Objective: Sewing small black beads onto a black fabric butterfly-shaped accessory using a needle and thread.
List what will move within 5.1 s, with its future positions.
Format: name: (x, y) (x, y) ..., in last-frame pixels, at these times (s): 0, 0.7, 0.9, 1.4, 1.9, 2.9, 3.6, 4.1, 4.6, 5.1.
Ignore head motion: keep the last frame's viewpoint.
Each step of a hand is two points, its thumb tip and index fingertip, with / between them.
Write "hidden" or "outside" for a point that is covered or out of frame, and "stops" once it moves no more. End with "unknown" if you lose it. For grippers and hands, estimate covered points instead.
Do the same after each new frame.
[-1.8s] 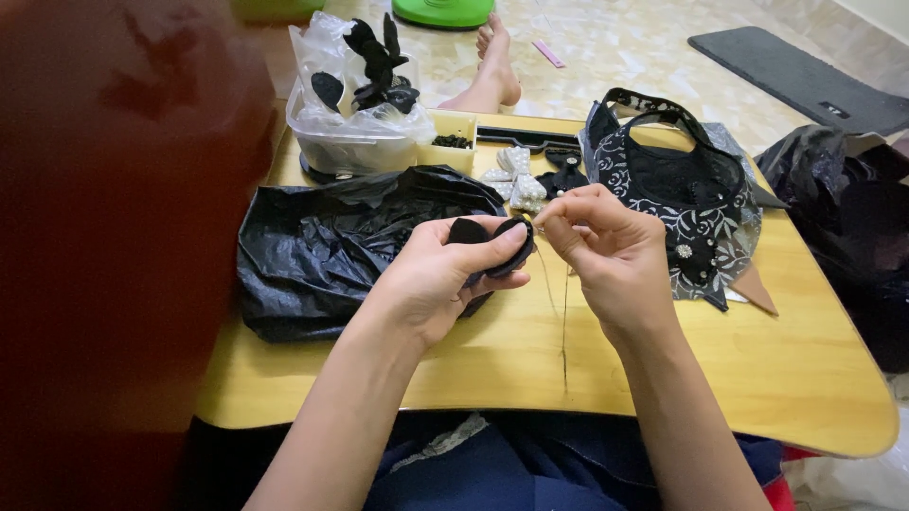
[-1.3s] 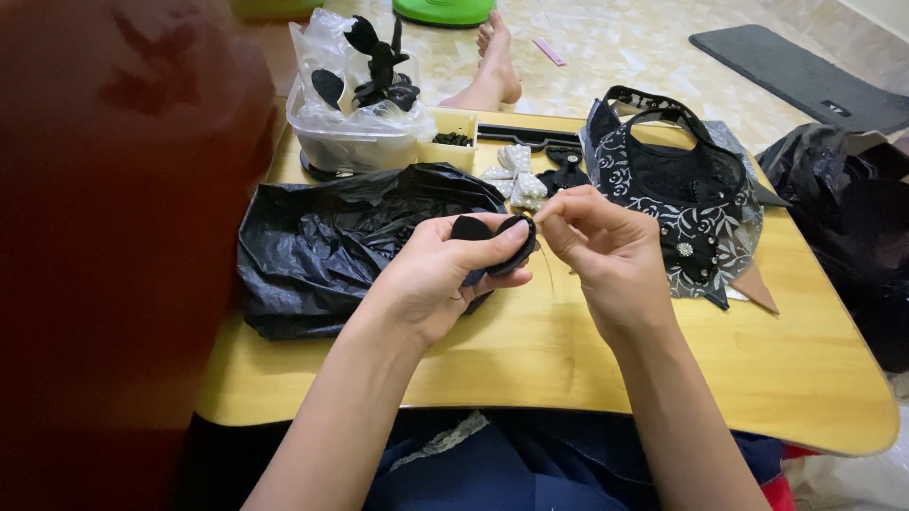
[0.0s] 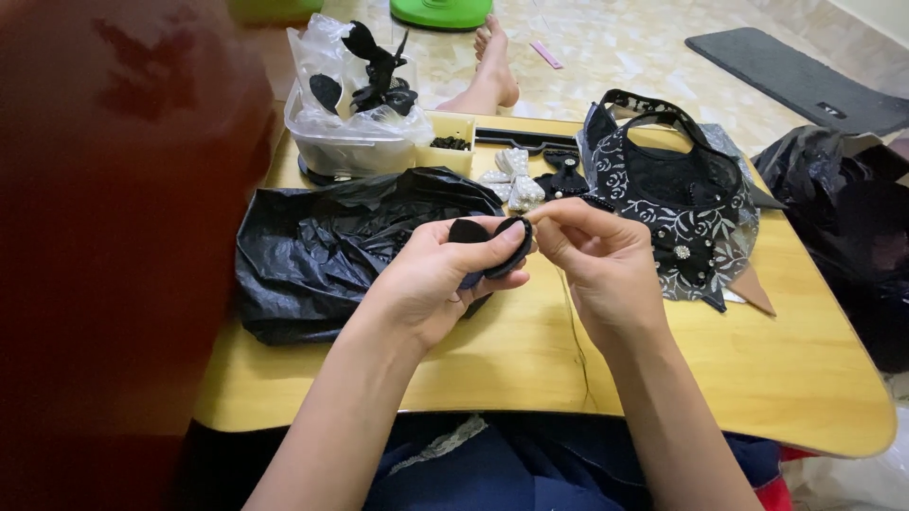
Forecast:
black fabric butterfly accessory: (496, 248) (463, 240) (370, 214) (352, 219) (434, 235) (459, 254) (465, 262) (462, 264) (460, 260) (389, 211)
sewing needle with black thread: (528, 220) (532, 199) (692, 152) (727, 175) (633, 189) (513, 234) (514, 247) (501, 253) (488, 270) (502, 255)
left hand: (519, 228)/(520, 228) (497, 243)/(490, 231) (395, 221)/(395, 215) (371, 199)/(395, 195) (454, 218)/(464, 222) (485, 247)/(487, 244) (494, 259)/(492, 260) (491, 256)/(492, 259) (482, 260)/(482, 263) (401, 181)/(400, 196)
right hand: (526, 225)/(527, 214) (576, 191)/(581, 189) (726, 137)/(705, 156) (745, 170)/(737, 178) (641, 189)/(638, 187) (524, 221)/(522, 220) (516, 233)/(514, 231) (502, 253)/(499, 241) (483, 300)/(474, 247) (518, 256)/(507, 256)

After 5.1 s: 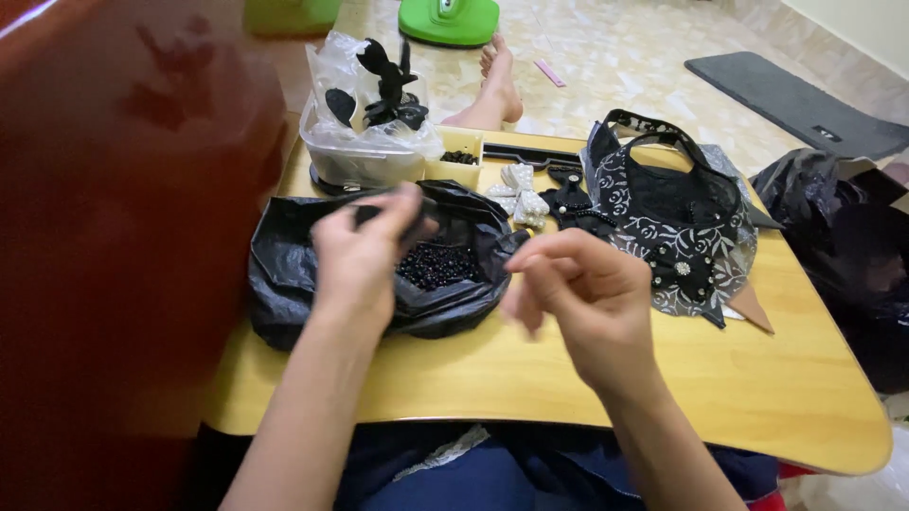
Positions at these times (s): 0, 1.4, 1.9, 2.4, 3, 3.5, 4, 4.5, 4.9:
black fabric butterfly accessory: (398, 220) (341, 197) (324, 207) (312, 204) (323, 215) (329, 217) (349, 227) (398, 272) (409, 282)
sewing needle with black thread: (508, 265) (632, 247) (631, 250) (634, 249) (636, 249) (633, 251) (643, 252) (663, 256) (652, 241)
left hand: (410, 191)/(408, 205) (321, 166)/(342, 179) (341, 177)/(339, 185) (325, 173)/(328, 180) (329, 173)/(327, 188) (336, 176)/(327, 183) (373, 189)/(357, 196) (407, 259)/(409, 245) (420, 260)/(424, 249)
right hand: (524, 267)/(514, 266) (644, 243)/(637, 249) (645, 243)/(633, 252) (652, 243)/(639, 254) (644, 246)/(641, 248) (637, 250)/(634, 254) (651, 254)/(647, 259) (672, 261)/(669, 265) (653, 244)/(655, 244)

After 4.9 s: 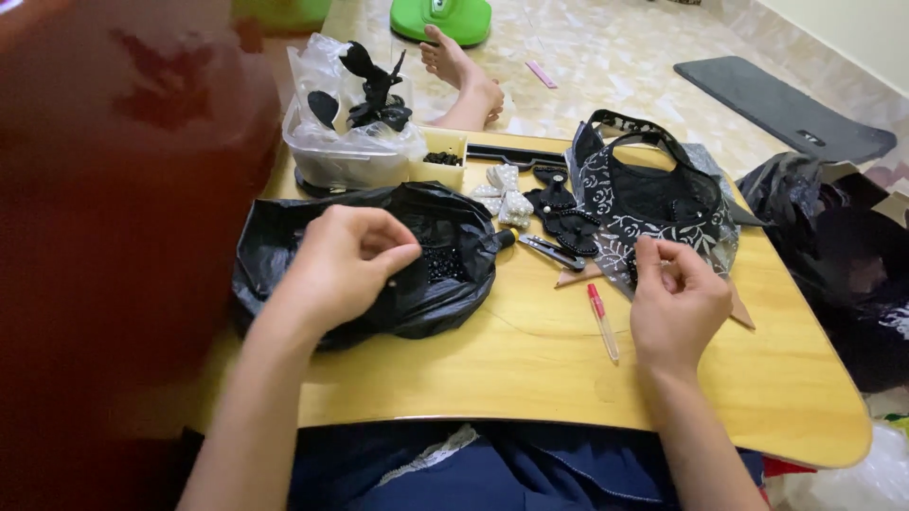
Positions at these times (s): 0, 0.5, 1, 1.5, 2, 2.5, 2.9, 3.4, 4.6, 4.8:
black fabric butterfly accessory: (398, 281) (400, 286) (443, 277) (448, 282) stops
sewing needle with black thread: (638, 240) (437, 251) (466, 247) (473, 245) stops
left hand: (409, 258)/(412, 248) (409, 245)/(407, 236) (428, 220)/(438, 233) (452, 252)/(457, 243) (451, 245)/(458, 241) (435, 233)/(452, 239) (421, 237)/(448, 247) (455, 245)/(459, 241) (454, 239)/(459, 240) (459, 238)/(461, 238)
right hand: (638, 242)/(640, 242) (441, 260)/(453, 246) (469, 253)/(481, 252) (480, 249)/(491, 253) (484, 248)/(491, 253) (485, 248)/(494, 254) (485, 252)/(495, 255) (481, 249)/(492, 253) (486, 246)/(495, 249) (488, 245)/(496, 249)

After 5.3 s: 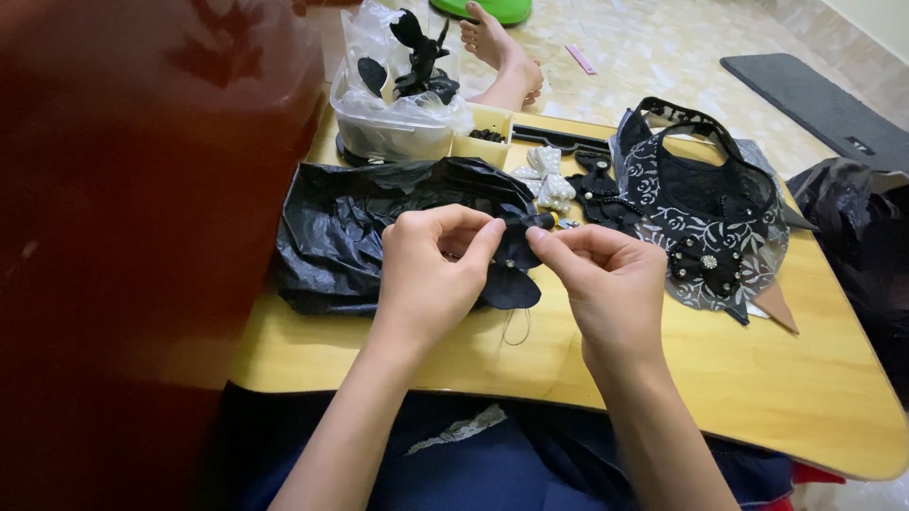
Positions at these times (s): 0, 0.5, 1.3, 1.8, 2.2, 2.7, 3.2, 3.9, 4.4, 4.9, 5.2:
black fabric butterfly accessory: (510, 264) (533, 286) (530, 350) stops
sewing needle with black thread: (518, 227) (678, 216) (482, 195) (508, 217) (526, 218) (510, 203) (494, 225) (482, 250) stops
left hand: (491, 229)/(498, 226) (520, 253)/(514, 256) (470, 245)/(473, 232) (439, 221)/(451, 220) (446, 240)/(450, 237) (444, 248)/(473, 234) (487, 273)/(486, 251) (484, 281)/(487, 263) (478, 289)/(485, 267) (482, 291)/(483, 265) (486, 293)/(474, 252)
right hand: (525, 237)/(536, 240) (703, 195)/(681, 222) (492, 202)/(483, 203) (517, 217)/(516, 223) (534, 223)/(533, 230) (519, 211)/(508, 216) (508, 238)/(499, 232) (497, 261)/(491, 254) stops

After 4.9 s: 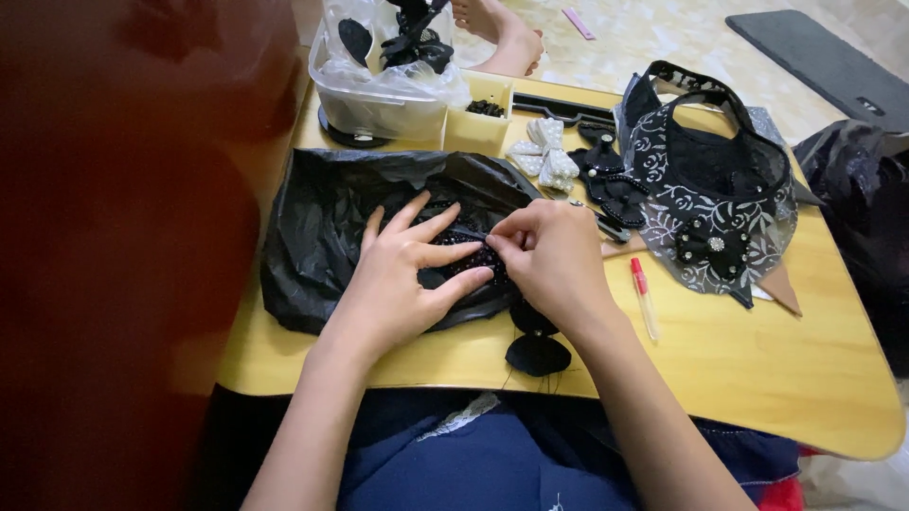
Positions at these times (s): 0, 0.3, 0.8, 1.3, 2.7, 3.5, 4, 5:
right hand: (501, 245)/(492, 235) (499, 247)/(491, 238) (494, 241)/(480, 237) (491, 242)/(485, 238) (488, 241)/(486, 236) stops

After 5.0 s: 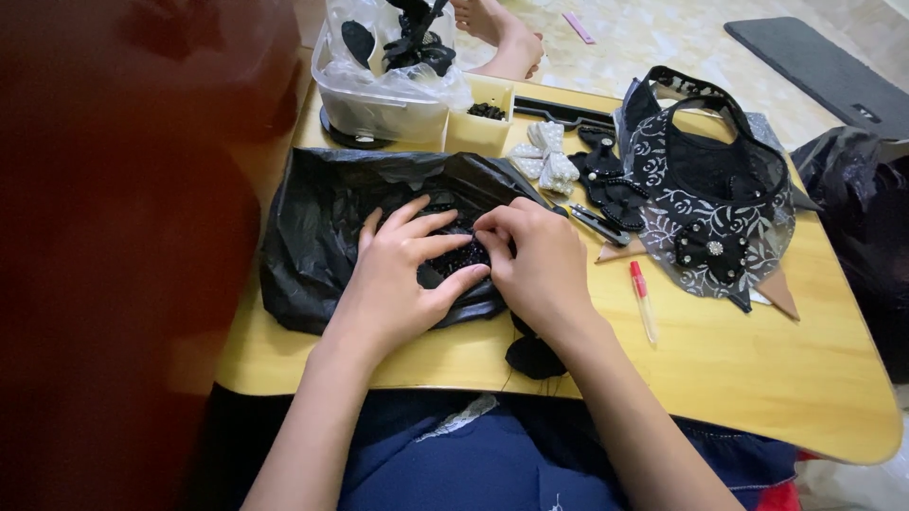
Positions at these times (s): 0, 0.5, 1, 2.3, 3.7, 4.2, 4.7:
sewing needle with black thread: (473, 234) (469, 235) (480, 235) (470, 237) (487, 174) (512, 175) (552, 192)
left hand: (479, 273)/(471, 247) (477, 275)/(471, 247) (478, 271)/(472, 245) (474, 273)/(470, 249) (466, 194)/(451, 188) (509, 171)/(515, 177) (550, 230)/(553, 236)
right hand: (483, 238)/(478, 235) (486, 240)/(471, 234) (496, 239)/(490, 232) (486, 247)/(471, 236) (503, 184)/(500, 172) (520, 183)/(524, 180) (585, 173)/(575, 178)

